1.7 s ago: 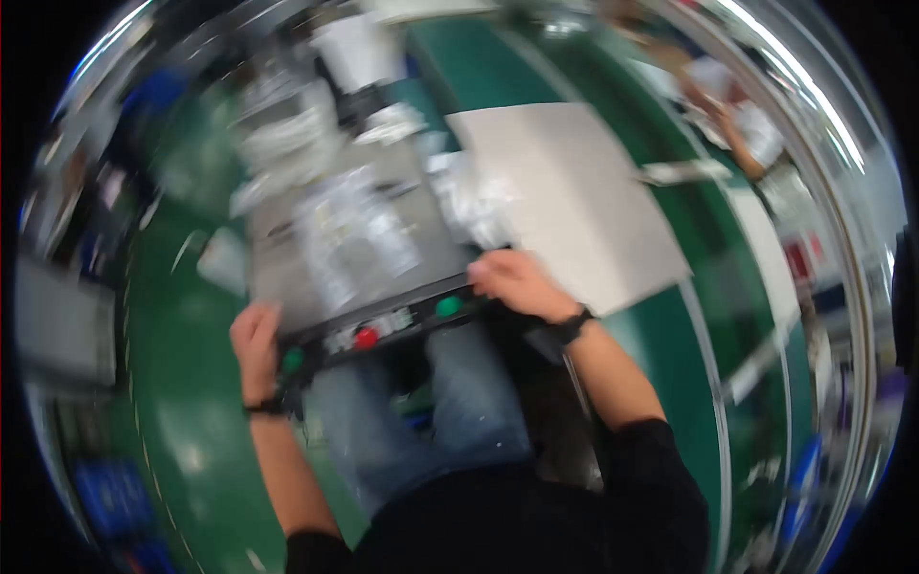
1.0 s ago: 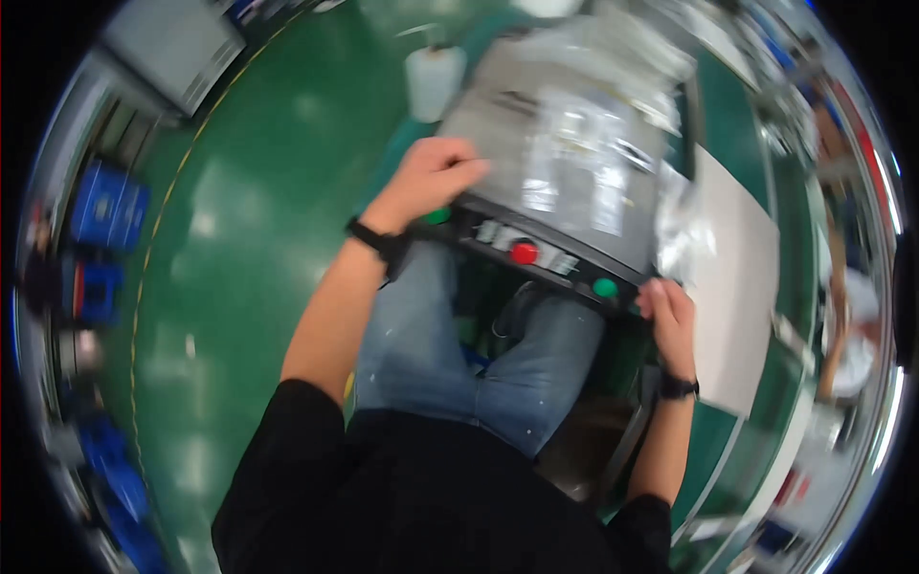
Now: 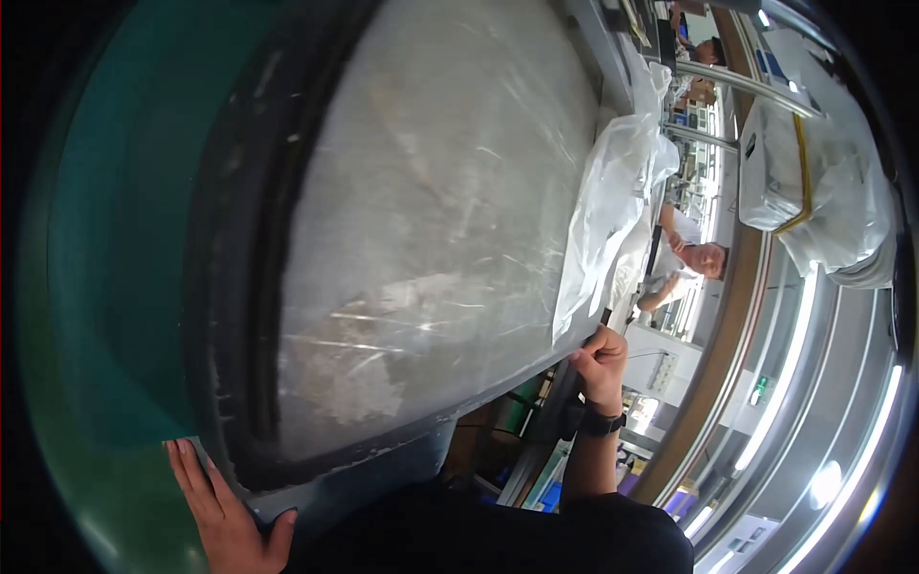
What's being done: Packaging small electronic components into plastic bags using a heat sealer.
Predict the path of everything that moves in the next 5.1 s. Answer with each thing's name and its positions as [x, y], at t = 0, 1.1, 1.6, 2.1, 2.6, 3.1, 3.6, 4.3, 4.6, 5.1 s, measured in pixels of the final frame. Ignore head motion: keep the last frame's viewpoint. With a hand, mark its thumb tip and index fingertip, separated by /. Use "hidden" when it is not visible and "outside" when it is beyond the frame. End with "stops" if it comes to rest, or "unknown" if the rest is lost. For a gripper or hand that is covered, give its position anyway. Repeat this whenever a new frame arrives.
white charger with bundled cable: hidden hidden [613, 423] [613, 423] [613, 423] [613, 423] [613, 423] [613, 423] [613, 423] [573, 380]
left hand: [279, 513]/[208, 452] [283, 495]/[210, 434] [265, 424]/[167, 324] [265, 393]/[168, 310] [228, 344]/[192, 268] [213, 325]/[168, 279] [220, 315]/[169, 271] [215, 323]/[166, 261] [218, 344]/[146, 264] [211, 356]/[146, 280]
right hand: [566, 351]/[582, 361] [549, 330]/[562, 342] [552, 317]/[546, 316] [541, 316]/[536, 319] [542, 309]/[534, 302] [539, 312]/[533, 311] [538, 304]/[532, 304] [539, 310]/[533, 303] [660, 400]/[652, 390] [595, 385]/[583, 387]

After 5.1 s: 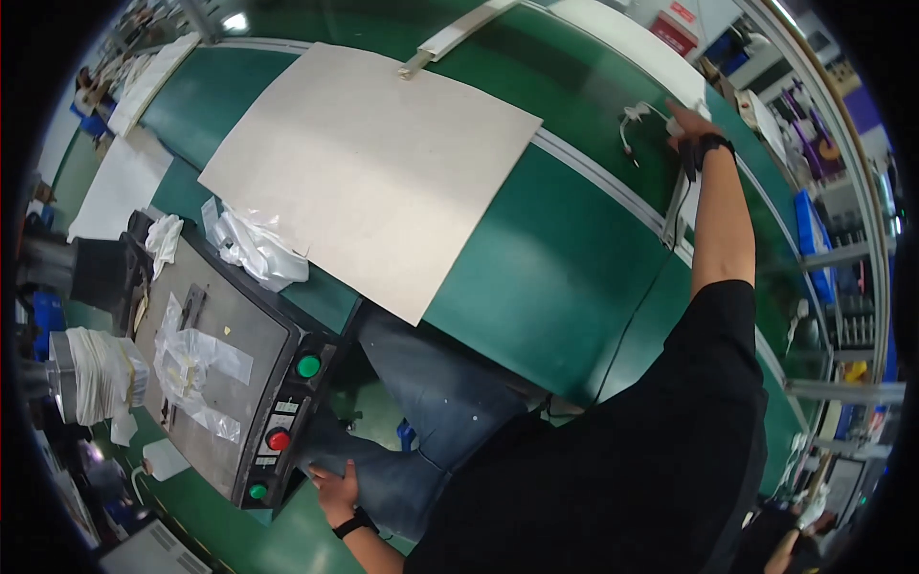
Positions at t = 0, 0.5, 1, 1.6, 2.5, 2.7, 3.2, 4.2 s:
white charger with bundled cable: [673, 129] [637, 62] [216, 358] [188, 327] [199, 333] [199, 333] [199, 333] [265, 371]
left hand: [354, 453]/[308, 454] [351, 459]/[301, 463] [356, 446]/[308, 454] [354, 459]/[309, 459] [272, 461]/[274, 455] [270, 462]/[271, 456] [255, 458]/[234, 457] [267, 457]/[232, 458]
right hand: [690, 105]/[694, 119] [641, 85]/[642, 77] [232, 360]/[242, 359] [212, 361]/[186, 330] [316, 347]/[336, 351] [317, 347]/[338, 350] [257, 384]/[270, 368] [206, 316]/[252, 333]

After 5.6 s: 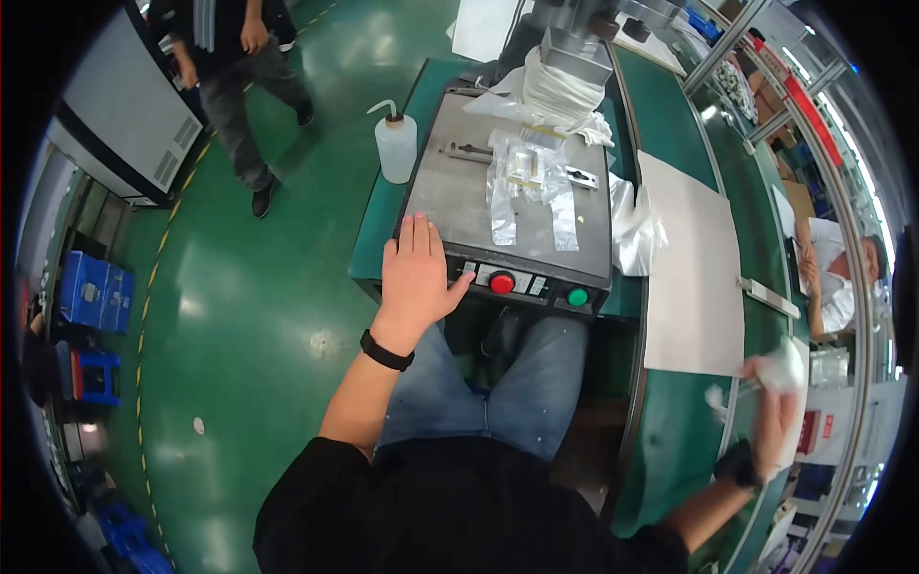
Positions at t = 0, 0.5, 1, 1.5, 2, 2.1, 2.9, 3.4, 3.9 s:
white charger with bundled cable: [780, 370] [535, 162] [528, 164] [522, 173] [522, 173] [522, 173] [535, 166] [581, 197] [759, 512]
left hand: [463, 272]/[431, 224] [439, 276]/[428, 232] [415, 274]/[392, 234] [405, 267]/[390, 231] [391, 267]/[385, 234] [388, 267]/[385, 236] [421, 267]/[402, 224] [454, 269]/[433, 222] [444, 256]/[421, 216]
right hand: [770, 387]/[766, 358] [525, 177]/[537, 170] [530, 199]/[548, 178] [578, 304]/[571, 306] [596, 309]/[610, 278] [597, 308]/[610, 277] [520, 227]/[545, 232] [589, 195]/[575, 197] [764, 526]/[757, 531]

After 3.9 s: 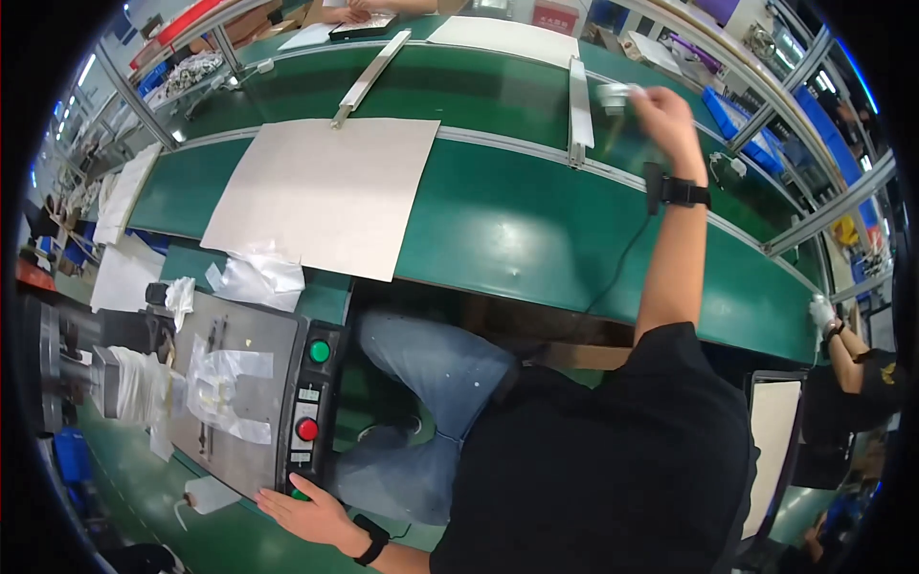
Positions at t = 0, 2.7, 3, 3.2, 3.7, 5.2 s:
white charger with bundled cable: [613, 98] [708, 135] stops

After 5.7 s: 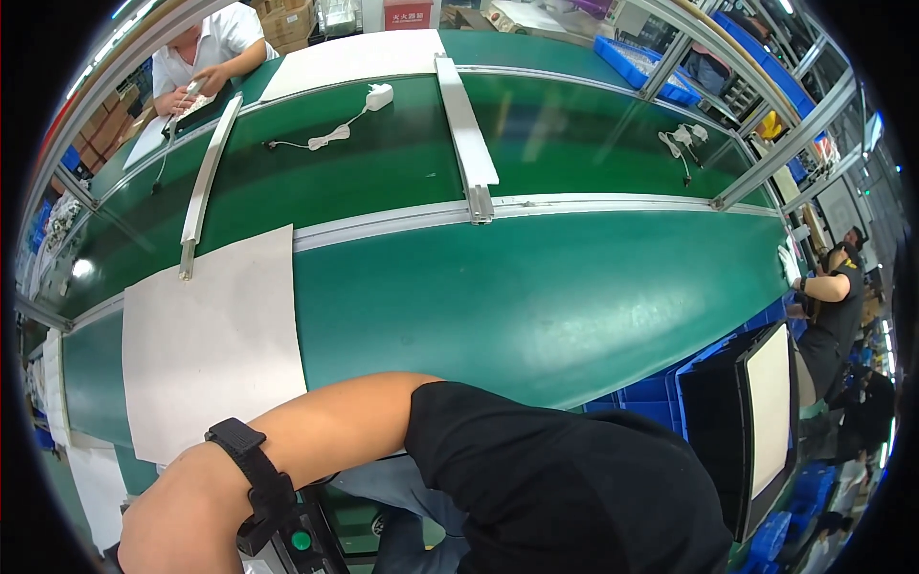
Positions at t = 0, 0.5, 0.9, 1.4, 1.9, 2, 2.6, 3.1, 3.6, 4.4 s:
white charger with bundled cable: [379, 98] [379, 98] [379, 98] [379, 98] [379, 98] [379, 98] [379, 98] [414, 90] [435, 87] [380, 72]
left hand: outside [461, 568]/outside outside [609, 507]/[606, 500] [594, 550]/[594, 553] [562, 571]/[565, 573] outside outside outside outside
right hand: outside [239, 572]/[216, 565] [241, 514]/[236, 515] [251, 507]/[247, 503] [295, 546]/[282, 550] [298, 573]/[281, 572] outside/[260, 568] [235, 254]/[226, 242] [430, 80]/[441, 68] [389, 86]/[386, 77]

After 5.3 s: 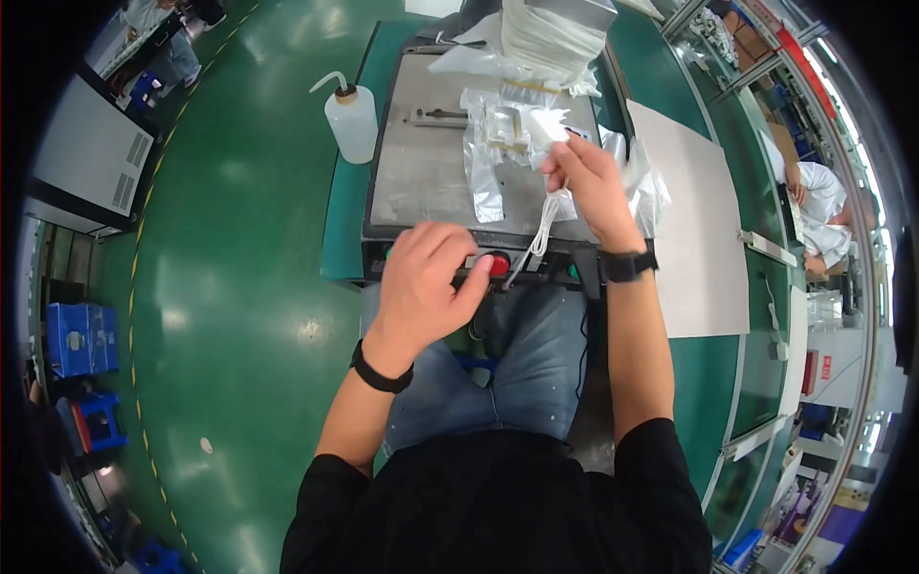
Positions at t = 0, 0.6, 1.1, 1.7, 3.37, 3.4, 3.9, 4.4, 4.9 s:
white charger with bundled cable: [547, 129] [524, 129] [509, 124] hidden [525, 117] [524, 125] [398, 290] [366, 285] [353, 243]
white charger with bundled cable: [781, 349] [781, 349] [781, 349] [781, 349] [743, 295] [711, 278] [512, 118] [525, 125] [507, 131]
left hand: [487, 266]/[475, 259] [386, 266]/[362, 228] [386, 262]/[362, 223] [362, 250]/[357, 232] [516, 149]/[525, 154] [525, 149]/[532, 154] [431, 310]/[457, 324] [398, 305]/[423, 310] [382, 261]/[406, 269]
right hand: [557, 146]/[545, 150] [509, 164]/[519, 124] [576, 213]/[579, 209] [594, 271]/[617, 269] [764, 315]/[747, 291] [731, 299]/[711, 281] [513, 133]/[520, 126] [499, 163]/[516, 126] [586, 280]/[573, 288]

